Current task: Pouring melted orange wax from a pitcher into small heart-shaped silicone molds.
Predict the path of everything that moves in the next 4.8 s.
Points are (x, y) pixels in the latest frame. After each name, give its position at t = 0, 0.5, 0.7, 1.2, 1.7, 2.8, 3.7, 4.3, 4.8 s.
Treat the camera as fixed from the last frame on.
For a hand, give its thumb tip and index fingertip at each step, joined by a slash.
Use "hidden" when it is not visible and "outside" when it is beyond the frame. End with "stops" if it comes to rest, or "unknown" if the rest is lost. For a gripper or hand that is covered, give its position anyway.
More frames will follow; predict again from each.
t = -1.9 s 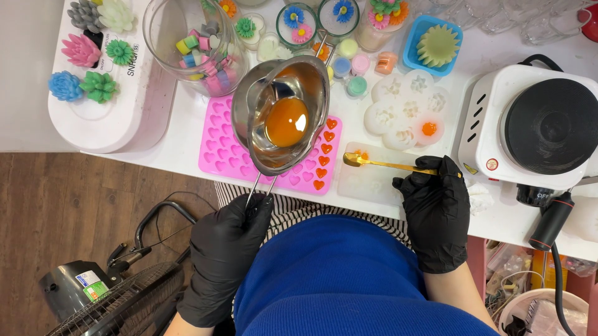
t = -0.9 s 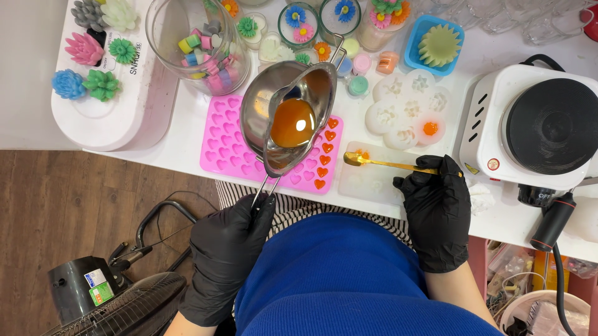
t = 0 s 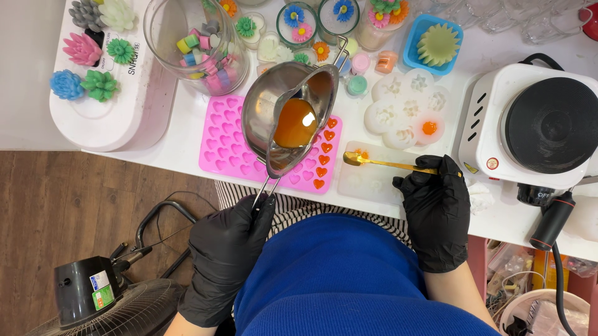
stainless steel wax pouring pot: (290, 119) (291, 118) (291, 118) (290, 118) (290, 118) (265, 108) (267, 127) (280, 132) (285, 133)
left hand: (268, 206)/(260, 196) (269, 206)/(261, 199) (270, 206)/(262, 197) (268, 206)/(262, 198) (269, 206)/(263, 196) (256, 207)/(252, 201) (258, 217)/(250, 211) (264, 219)/(255, 211) (265, 219)/(258, 211)

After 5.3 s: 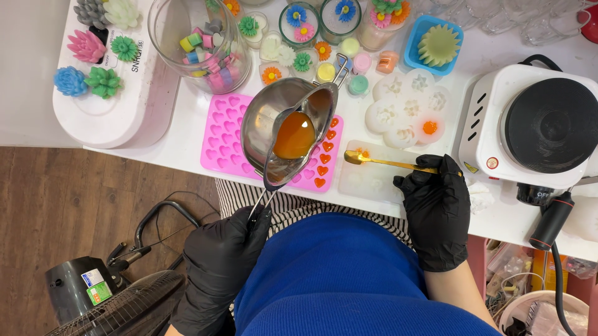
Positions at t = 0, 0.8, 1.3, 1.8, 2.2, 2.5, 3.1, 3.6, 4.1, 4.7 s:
stainless steel wax pouring pot: (290, 132) (290, 131) (290, 131) (290, 131) (290, 132) (290, 132) (283, 128) (280, 125) (283, 122) (331, 123)
long gold spoon: (398, 164) (398, 165) (398, 165) (398, 164) (398, 164) (397, 164) (397, 164) (389, 152) (380, 156) (441, 173)
left hand: (264, 217)/(258, 217) (267, 217)/(260, 208) (265, 219)/(260, 207) (267, 218)/(260, 209) (267, 219)/(259, 210) (268, 218)/(259, 207) (262, 215)/(255, 206) (262, 215)/(255, 209) (265, 216)/(261, 211) (296, 210)/(291, 203)
right hand: (452, 166)/(426, 162) (453, 167)/(426, 162) (453, 167)/(427, 162) (452, 167)/(427, 161) (453, 167)/(427, 162) (453, 168)/(426, 161) (451, 167)/(427, 160) (430, 155)/(413, 152) (422, 155)/(400, 152) (493, 183)/(469, 171)

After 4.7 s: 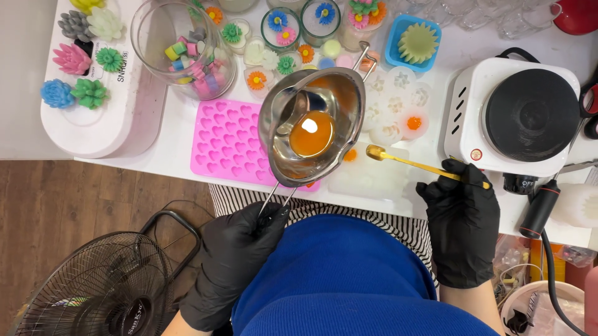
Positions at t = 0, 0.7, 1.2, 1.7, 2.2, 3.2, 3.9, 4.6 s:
stainless steel wax pouring pot: (312, 126) (333, 119) (333, 116) (298, 127) (258, 133) (260, 140) (266, 144) (272, 144)
long gold spoon: (427, 168) (437, 157) (408, 140) (368, 145) (344, 148) (341, 165) (347, 159) (348, 159)
left hand: (282, 214)/(276, 207) (300, 212)/(293, 202) (302, 213)/(297, 205) (273, 225)/(271, 223) (244, 230)/(248, 232) (245, 226)/(241, 223) (250, 229)/(242, 220) (251, 230)/(243, 220)
right hand: (477, 175)/(454, 165) (487, 166)/(475, 160) (446, 147)/(439, 138) (393, 144)/(389, 137) (388, 138)/(372, 135) (378, 174)/(363, 164) (385, 166)/(369, 157) (387, 164)/(371, 156)

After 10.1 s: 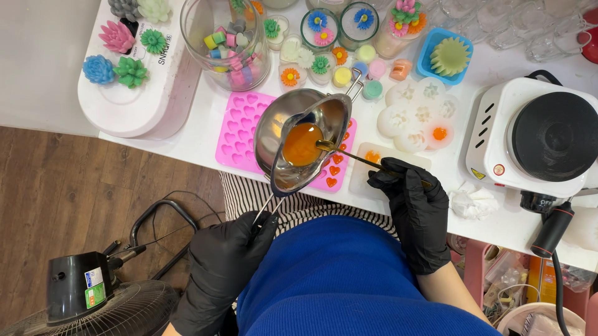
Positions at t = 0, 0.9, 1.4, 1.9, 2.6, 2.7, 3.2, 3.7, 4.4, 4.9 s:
stainless steel wax pouring pot: (303, 140) (304, 154) stops

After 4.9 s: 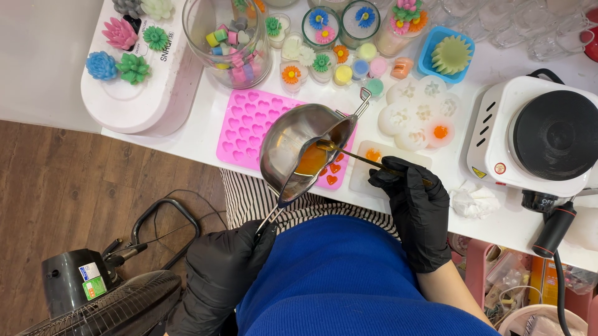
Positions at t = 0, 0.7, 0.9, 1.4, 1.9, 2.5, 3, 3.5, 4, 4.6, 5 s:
stainless steel wax pouring pot: (306, 153) (299, 147) (299, 146) (297, 132) (293, 128) (278, 122) (278, 125) (279, 125) (284, 125) (291, 132) (274, 129)
long gold spoon: (374, 162) (386, 159) (395, 155) (364, 148) (371, 154) (386, 164) (382, 165) (382, 166) (382, 151) (357, 150) (380, 171)
left hand: (270, 234)/(261, 225) (270, 232)/(260, 222) (270, 230)/(260, 223) (271, 218)/(263, 210) (267, 215)/(260, 207) (259, 213)/(254, 207) (259, 215)/(253, 207) (259, 216)/(252, 208) (262, 215)/(255, 209) (265, 220)/(258, 213) (255, 217)/(245, 212)
right hand: (414, 171)/(397, 163) (430, 161)/(417, 153) (441, 153)/(428, 148) (387, 144)/(375, 141) (413, 149)/(398, 144) (427, 161)/(413, 159) (421, 165)/(407, 161) (417, 166)/(404, 162) (426, 153)/(413, 146) (397, 145)/(381, 141) (422, 166)/(406, 165)

